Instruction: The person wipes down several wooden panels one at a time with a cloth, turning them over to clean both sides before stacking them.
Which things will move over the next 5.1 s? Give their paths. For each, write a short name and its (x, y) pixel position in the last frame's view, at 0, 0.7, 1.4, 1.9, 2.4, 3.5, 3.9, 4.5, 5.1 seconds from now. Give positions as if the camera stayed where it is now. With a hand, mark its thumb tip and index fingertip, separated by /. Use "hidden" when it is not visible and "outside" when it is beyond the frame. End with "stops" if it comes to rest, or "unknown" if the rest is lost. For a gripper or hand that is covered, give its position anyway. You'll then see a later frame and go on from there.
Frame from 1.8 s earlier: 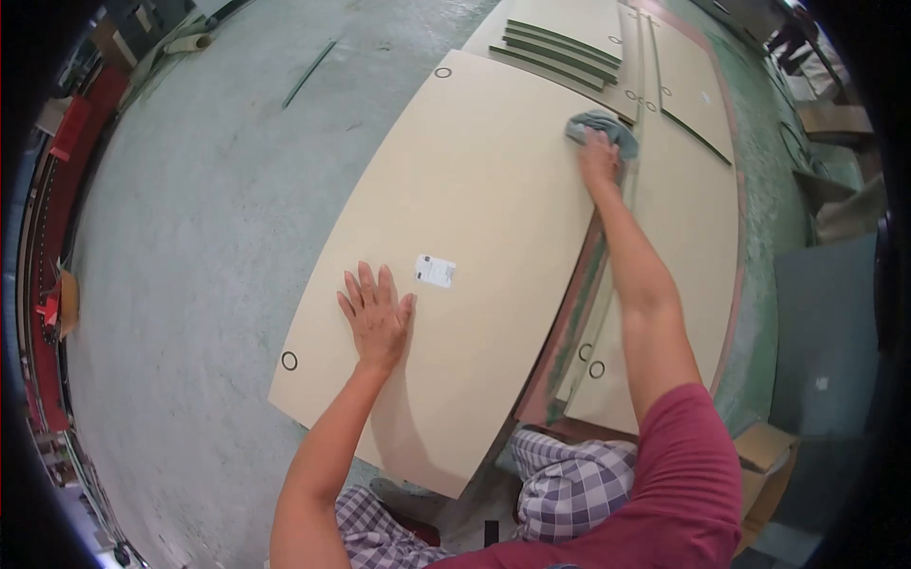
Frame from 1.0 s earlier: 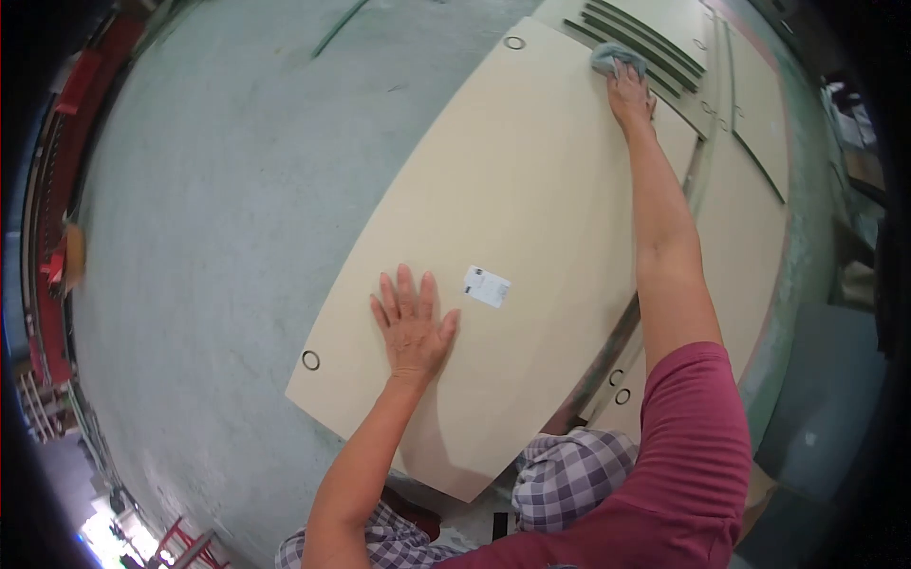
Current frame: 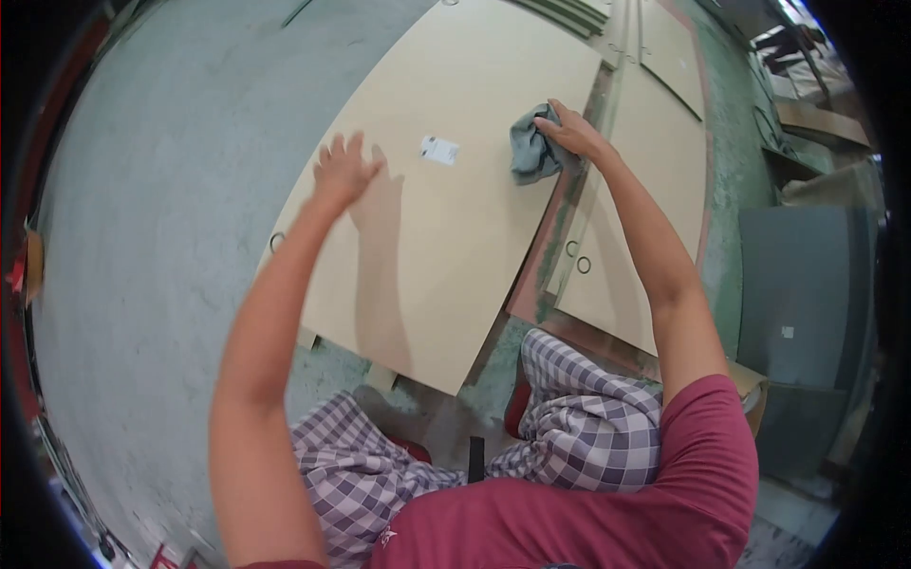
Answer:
blue-grey cloth: (538, 144) (461, 195) (469, 109) (424, 65) (361, 195) (443, 322) (491, 170) (447, 298) (421, 231)
left hand: (377, 162)/(357, 133) (196, 165)/(186, 170) (174, 211)/(169, 217) (185, 211)/(172, 209) (206, 156)/(192, 149) (364, 177)/(356, 144) (376, 177)/(361, 146) stops
right hand: (539, 124)/(547, 109) (471, 211)/(453, 187) (463, 124)/(448, 104) (416, 87)/(410, 63) (401, 207)/(378, 196) (465, 306)/(445, 303) (511, 176)/(500, 157) (474, 293)/(452, 296) (451, 222)/(423, 225)

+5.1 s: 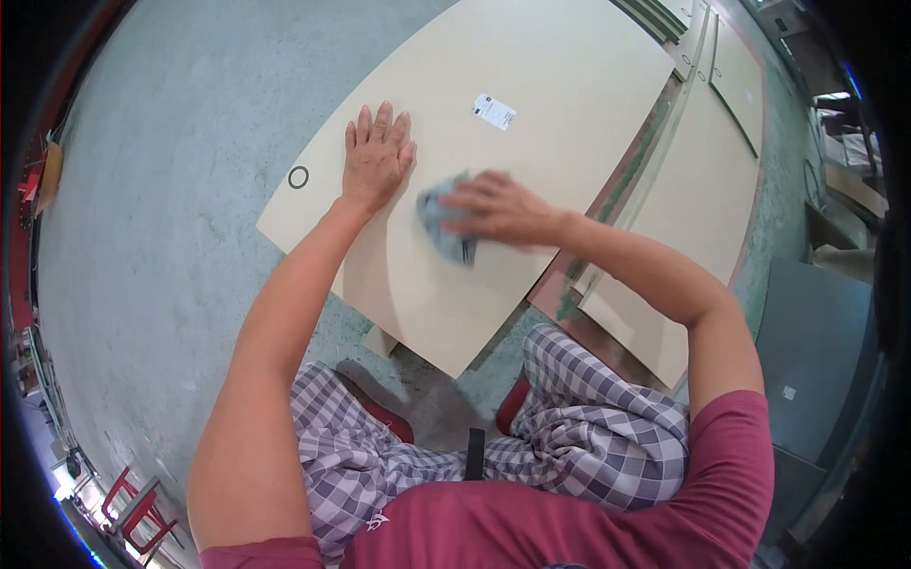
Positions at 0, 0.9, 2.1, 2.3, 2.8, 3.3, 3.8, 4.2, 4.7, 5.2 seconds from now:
blue-grey cloth: (450, 219) (638, 99) hidden (425, 1) outside (619, 114) (444, 180) (324, 182) (361, 217) (386, 365)
left hand: (411, 146)/(406, 114) (529, 217)/(543, 163) (591, 283)/(611, 218) (585, 294)/(602, 229) unknown
right hand: (484, 217)/(455, 212) (634, 125)/(632, 101) unknown

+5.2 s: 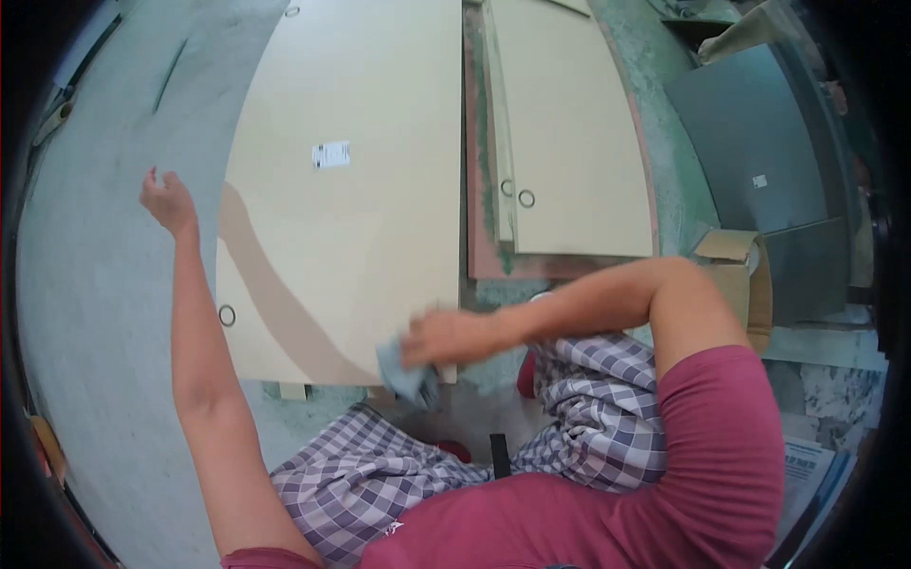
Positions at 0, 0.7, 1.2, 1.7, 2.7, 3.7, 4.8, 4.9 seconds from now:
blue-grey cloth: (408, 371) (544, 173) (553, 224) (569, 205) (638, 136) (538, 82) (635, 23) outside
left hand: (166, 180)/(151, 176) (268, 162)/(245, 145) (243, 186)/(216, 167) (243, 211)/(217, 192) (340, 180)/(321, 152) (569, 185)/(564, 149) (658, 162)/(640, 105) (664, 170)/(648, 111)
right hand: (429, 350)/(406, 353) (565, 190)/(550, 172) (592, 225)/(580, 214) (579, 215)/(577, 189) (631, 146)/(632, 130) (546, 105)/(534, 78) (641, 45)/(648, 11) (607, 24)/outside

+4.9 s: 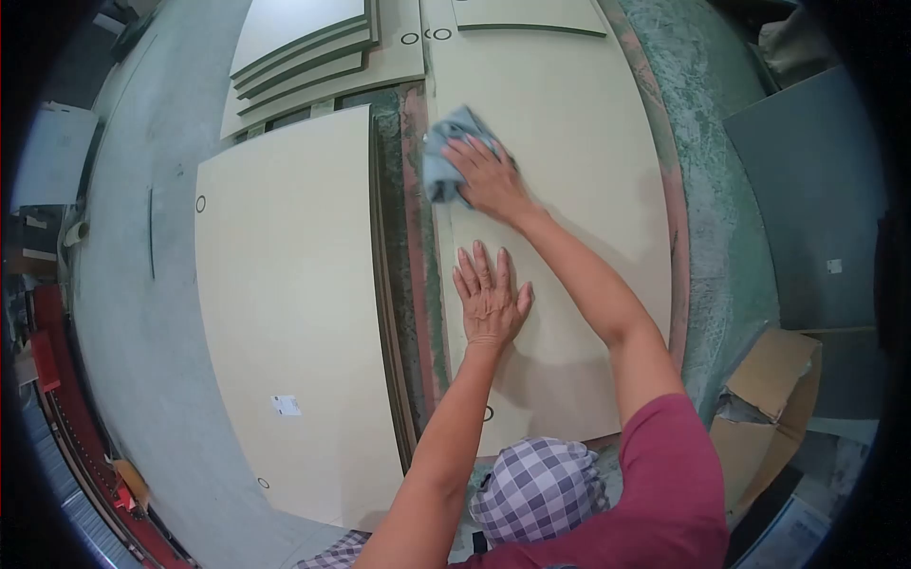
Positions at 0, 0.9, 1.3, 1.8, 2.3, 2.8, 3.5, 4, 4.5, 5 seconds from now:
blue-grey cloth: (457, 155) (621, 211) (562, 378) (458, 330) (332, 266) (324, 453) (278, 436) (303, 256) (291, 472) (280, 308)
left hand: (523, 286)/(499, 250) (511, 269)/(485, 238) (389, 272)/(364, 243) unknown
right hand: (463, 179)/(450, 146) (628, 223)/(629, 204) (570, 395)/(566, 370) unknown

